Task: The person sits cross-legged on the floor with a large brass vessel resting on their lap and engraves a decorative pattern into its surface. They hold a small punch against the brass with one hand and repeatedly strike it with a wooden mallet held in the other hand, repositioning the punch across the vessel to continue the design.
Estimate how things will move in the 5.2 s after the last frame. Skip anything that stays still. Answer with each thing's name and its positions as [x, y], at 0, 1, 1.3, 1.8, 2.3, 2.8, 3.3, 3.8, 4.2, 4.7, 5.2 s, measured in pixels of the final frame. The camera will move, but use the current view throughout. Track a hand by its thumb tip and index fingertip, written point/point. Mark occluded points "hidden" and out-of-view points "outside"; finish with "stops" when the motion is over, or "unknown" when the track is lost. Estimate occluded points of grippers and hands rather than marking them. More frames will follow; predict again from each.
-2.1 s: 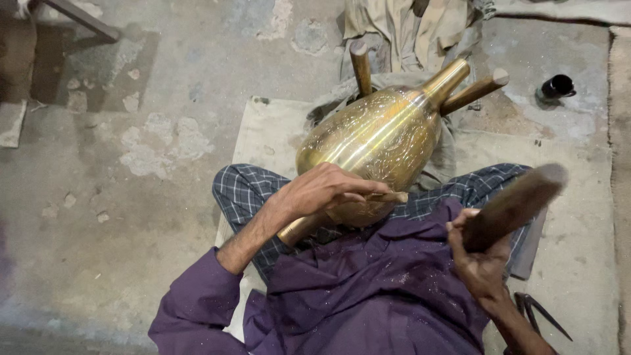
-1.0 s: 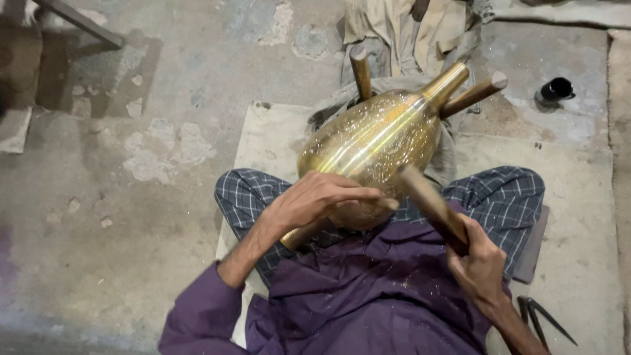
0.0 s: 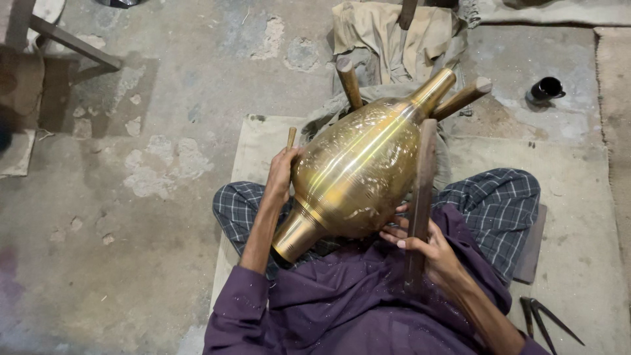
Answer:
wooden mallet stick: [421, 204] [410, 213] [419, 211] [451, 180] [442, 159] [432, 157] [453, 134] [458, 136] stops
small engraving punch: [291, 141] [283, 142] [259, 141] [322, 143] [340, 141] [347, 142] [351, 145] stops
left hand: [301, 131]/[312, 140] [290, 130]/[303, 136] [265, 142]/[276, 142] [332, 161]/[315, 126] [341, 161]/[333, 128] [346, 165]/[346, 129] [348, 168]/[349, 135] [350, 170]/[349, 136] stops
right hand: [398, 242]/[394, 205] [390, 246]/[386, 209] [402, 247]/[400, 211] [445, 222]/[449, 184] [452, 202]/[456, 154] [454, 188]/[443, 146] [479, 171]/[465, 127] [481, 159]/[459, 122] [471, 165]/[458, 125] [483, 160]/[457, 122] [482, 157]/[454, 121]

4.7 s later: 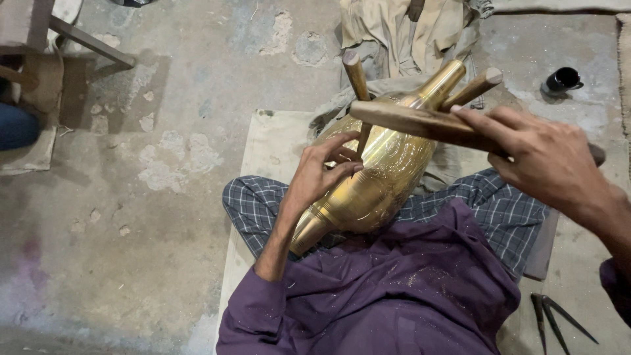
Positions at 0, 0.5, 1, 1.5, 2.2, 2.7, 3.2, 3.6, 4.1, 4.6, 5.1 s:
wooden mallet stick: [468, 130] [467, 131] [466, 132] [466, 130] [482, 129] [475, 128] [474, 127] [466, 126] [460, 116] [461, 119] [465, 129]
small engraving punch: [363, 141] [360, 143] [360, 147] [357, 148] [356, 153] [352, 158] [351, 162] [349, 163] [350, 168] stops
left hand: [360, 166]/[360, 134] [360, 167]/[358, 136] [358, 170]/[355, 138] [359, 171]/[352, 139] [357, 174]/[351, 144] [355, 177]/[348, 148] [354, 179]/[346, 150] [352, 181]/[345, 153] [354, 185]/[345, 156] [355, 188]/[346, 160] [352, 189]/[343, 162]
right hand: [494, 154]/[467, 115] [494, 151]/[464, 114] [495, 151]/[463, 116] [496, 149]/[463, 115] [493, 154]/[462, 120] [493, 150]/[467, 129] [493, 152]/[465, 118] [492, 147]/[470, 111] [497, 154]/[482, 103] [488, 151]/[470, 100] [488, 156]/[473, 110]

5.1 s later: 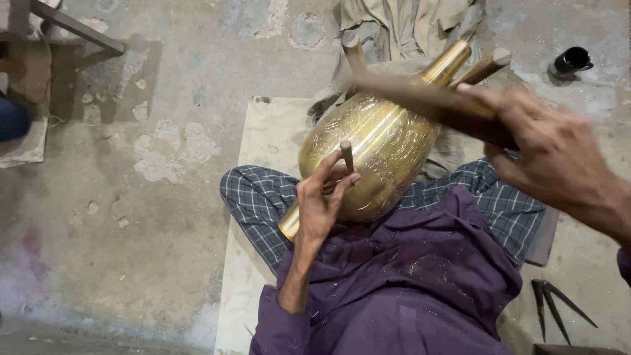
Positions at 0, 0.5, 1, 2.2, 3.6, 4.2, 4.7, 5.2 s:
wooden mallet stick: [468, 113] [466, 126] [469, 133] [474, 154] [461, 160] [474, 168] [474, 172] [467, 178]
small engraving punch: [348, 160] [346, 163] [347, 166] [350, 179] [355, 184] [350, 195] [353, 198] [358, 198]
left hand: [352, 177]/[343, 150] [352, 179]/[340, 154] [353, 182]/[342, 156] [356, 191]/[348, 168] [354, 196]/[351, 176] [357, 197]/[357, 183] [358, 202]/[361, 187] [358, 204]/[359, 191]
right hand: [492, 141]/[477, 93] [487, 141]/[464, 101] [484, 141]/[466, 113] [485, 155]/[455, 133] [485, 166]/[470, 134] [486, 166]/[466, 151] [487, 164]/[473, 157] [480, 168]/[476, 157]

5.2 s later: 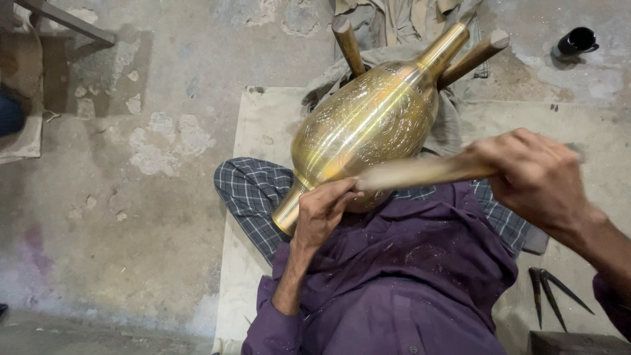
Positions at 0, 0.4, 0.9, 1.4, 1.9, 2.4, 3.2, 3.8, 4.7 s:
wooden mallet stick: [465, 167] [474, 168] [475, 165] [436, 189] [425, 186] [436, 187] [486, 222] [464, 178] [490, 162]
small engraving punch: [355, 188] [358, 188] [337, 178] [272, 119] [297, 118] [298, 117] [363, 130] [395, 150] [401, 156]
left hand: [355, 195]/[356, 181] [355, 196]/[356, 179] [335, 178]/[340, 176] [271, 102]/[287, 108] [301, 98]/[317, 107] [307, 100]/[318, 111] [363, 150]/[361, 105] [380, 171]/[397, 138] [380, 173]/[404, 143]
right hand: [479, 156]/[474, 145] [488, 161]/[487, 144] [490, 170]/[490, 150] [414, 209]/[413, 177] [406, 217]/[401, 183] [420, 221]/[413, 186] [435, 227]/[446, 221] [435, 217]/[449, 196] [454, 215]/[468, 198]

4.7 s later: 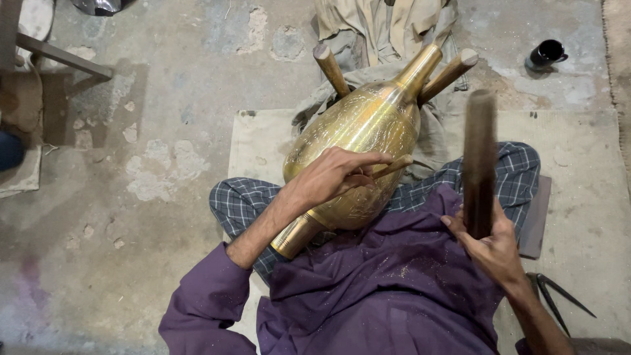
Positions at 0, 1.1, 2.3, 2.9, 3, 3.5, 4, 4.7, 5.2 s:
wooden mallet stick: [479, 170] [460, 181] [451, 194] [495, 209] [454, 200] [463, 206] [466, 210] [448, 222] [441, 218]
small engraving punch: [391, 169] [394, 171] [400, 183] [402, 188] [401, 187] [400, 191] [392, 178] [394, 190] [395, 192]
left hand: [373, 186]/[394, 156] [375, 185]/[396, 162] [375, 191]/[400, 176] [373, 189]/[402, 179] [374, 189]/[402, 180] [373, 190]/[400, 181] [368, 186]/[395, 167] [366, 188]/[395, 180] [369, 187]/[396, 183]
right hand: [449, 224]/[461, 206] [453, 221]/[466, 210] [441, 228]/[453, 224] [446, 227]/[456, 226] [443, 230]/[457, 224] [442, 230]/[459, 227] [436, 238]/[453, 230] [425, 247]/[445, 232] [426, 250]/[441, 239]

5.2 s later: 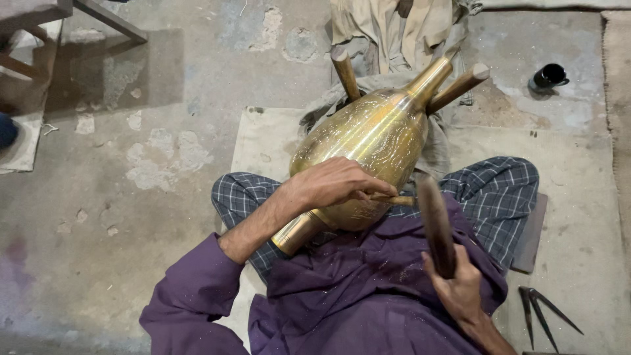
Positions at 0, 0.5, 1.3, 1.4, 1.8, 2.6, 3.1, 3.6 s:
wooden mallet stick: [437, 229] [446, 229] [470, 189] [495, 167] [430, 171] [432, 174] [455, 166] [479, 185]
small engraving punch: [395, 199] [394, 198] [370, 171] [370, 172] [370, 170] [374, 175] [371, 180] [379, 185]
left hand: [369, 192]/[397, 190] [367, 193]/[394, 188] [360, 189]/[372, 158] [360, 190]/[371, 158] [359, 191]/[368, 158] [356, 196]/[370, 170] [355, 200]/[374, 170] [356, 198]/[377, 175]
right hand: [421, 259]/[435, 249] [430, 256]/[445, 250] [456, 229]/[483, 204] [470, 218]/[493, 186] [470, 208]/[467, 176] [460, 210]/[461, 179] [457, 213]/[472, 179] [459, 210]/[482, 180]

